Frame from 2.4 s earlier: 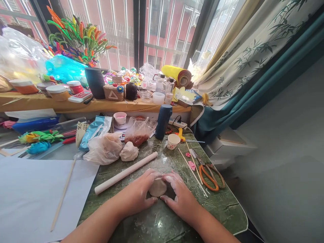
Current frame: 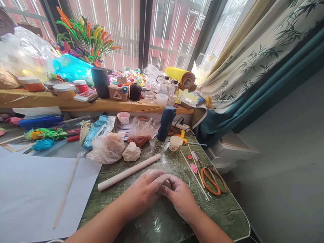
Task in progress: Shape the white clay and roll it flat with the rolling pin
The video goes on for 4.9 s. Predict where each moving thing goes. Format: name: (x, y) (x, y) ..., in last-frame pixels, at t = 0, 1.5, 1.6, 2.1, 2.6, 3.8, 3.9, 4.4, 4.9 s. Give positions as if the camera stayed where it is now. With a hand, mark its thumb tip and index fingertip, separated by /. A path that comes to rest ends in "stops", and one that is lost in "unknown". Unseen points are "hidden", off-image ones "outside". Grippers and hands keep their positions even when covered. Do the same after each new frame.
white clay disc: (166, 184) (158, 187) (166, 174) (157, 183) (158, 185) (162, 181) (161, 182) (160, 183) (162, 182)
left hand: (158, 197)/(170, 178) (158, 207)/(161, 168) (158, 194)/(156, 162) (152, 176)/(154, 168) (156, 198)/(162, 176) (155, 183)/(158, 176) (156, 183)/(158, 174) (157, 189)/(159, 173) (155, 183)/(158, 174)
right hand: (160, 187)/(158, 177) (162, 178)/(164, 173) (173, 167)/(175, 163) (164, 205)/(158, 197) (163, 195)/(161, 178) (161, 184)/(160, 185) (160, 184)/(161, 186) stops

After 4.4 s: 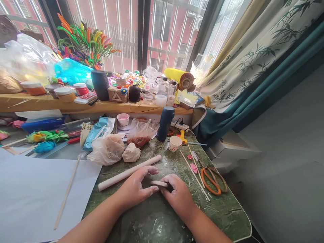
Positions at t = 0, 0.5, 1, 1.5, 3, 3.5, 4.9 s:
white clay disc: (159, 184) (161, 182) (159, 183) (161, 179) (160, 180) (161, 180) (161, 177)
left hand: (156, 190)/(158, 174) (154, 184)/(157, 175) (146, 184)/(156, 173) (154, 185)/(157, 180) (154, 186)/(158, 181) (153, 180)/(156, 172) (153, 183)/(157, 175)
right hand: (161, 186)/(160, 187) (159, 186)/(161, 188) (159, 184)/(162, 187) (163, 181)/(162, 176) (164, 184)/(160, 181) (163, 184)/(160, 183) (163, 182)/(160, 176)

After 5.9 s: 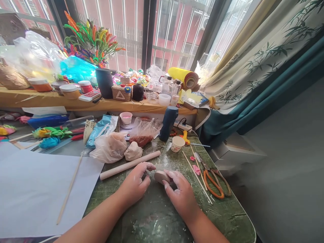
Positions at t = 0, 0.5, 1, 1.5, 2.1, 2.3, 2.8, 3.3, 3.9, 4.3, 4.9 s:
left hand: (147, 177)/(155, 170) (150, 179)/(157, 172) (153, 181)/(159, 174) (154, 180)/(158, 177) (154, 180)/(158, 173) (154, 181)/(158, 173) (154, 182)/(157, 173) (156, 181)/(159, 173) (154, 175)/(156, 169) (154, 181)/(158, 177) (156, 185)/(158, 170)
right hand: (167, 181)/(163, 172) (167, 183)/(161, 174) (165, 183)/(161, 177) (168, 177)/(169, 173) (166, 180)/(167, 180) (166, 180)/(166, 180) (165, 180)/(165, 184) (159, 185)/(163, 186) (165, 182)/(162, 179) (162, 184)/(161, 177) (168, 181)/(164, 172)

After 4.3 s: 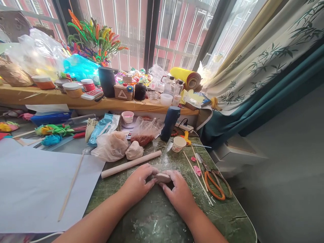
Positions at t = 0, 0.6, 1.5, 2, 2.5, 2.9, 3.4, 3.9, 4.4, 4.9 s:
white clay disc: (163, 178) (162, 176) (166, 175) (163, 181) (163, 179) (146, 180) (143, 180) (159, 179) (159, 179) (158, 183)
left hand: (155, 181)/(159, 177) (157, 184)/(159, 170) (156, 178)/(159, 168) (161, 186)/(161, 173) (157, 175)/(158, 168) (144, 161)/(156, 161) (137, 161)/(157, 160) (161, 176)/(164, 169) (163, 177)/(163, 176) (163, 179)/(163, 176)
right hand: (163, 183)/(162, 177) (169, 180)/(165, 172) (170, 181)/(168, 176) (168, 179)/(169, 172) (169, 173)/(161, 171) (151, 200)/(155, 172) (140, 205)/(144, 174) (166, 172)/(161, 166) (162, 177)/(160, 172) (163, 177)/(162, 173)

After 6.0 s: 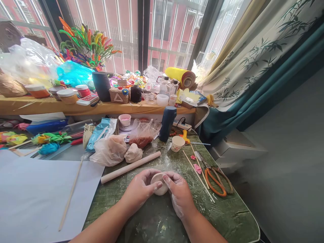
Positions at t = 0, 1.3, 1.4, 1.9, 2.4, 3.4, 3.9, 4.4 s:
left hand: (163, 183)/(162, 177) (163, 181)/(158, 185) (163, 183)/(158, 186) (160, 179)/(157, 181) (163, 180)/(158, 182) (161, 179)/(158, 175) (160, 177)/(157, 176) (160, 179)/(158, 179)
right hand: (164, 176)/(160, 176) (162, 178)/(157, 183) (162, 178)/(157, 183) (166, 176)/(158, 171) (165, 175)/(161, 185) (160, 181)/(158, 183) (164, 177)/(162, 175) (163, 180)/(160, 178)

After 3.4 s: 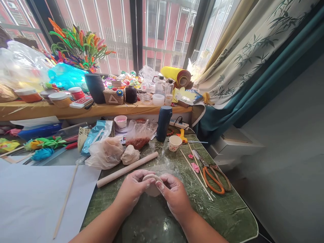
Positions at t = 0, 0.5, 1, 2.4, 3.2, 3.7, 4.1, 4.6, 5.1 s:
left hand: (157, 180)/(155, 177) (156, 179)/(153, 177) (157, 180)/(155, 180) (158, 182)/(156, 180) (150, 170)/(150, 176) (159, 186)/(155, 185) (159, 181)/(156, 184) (158, 180)/(157, 187) (157, 177)/(157, 179)
right hand: (157, 182)/(155, 185) (160, 178)/(159, 177) (159, 181)/(156, 180) (159, 180)/(157, 180) (157, 179)/(154, 177) (161, 177)/(157, 181) (159, 177)/(158, 183) (156, 182)/(156, 182) (156, 180)/(157, 183)

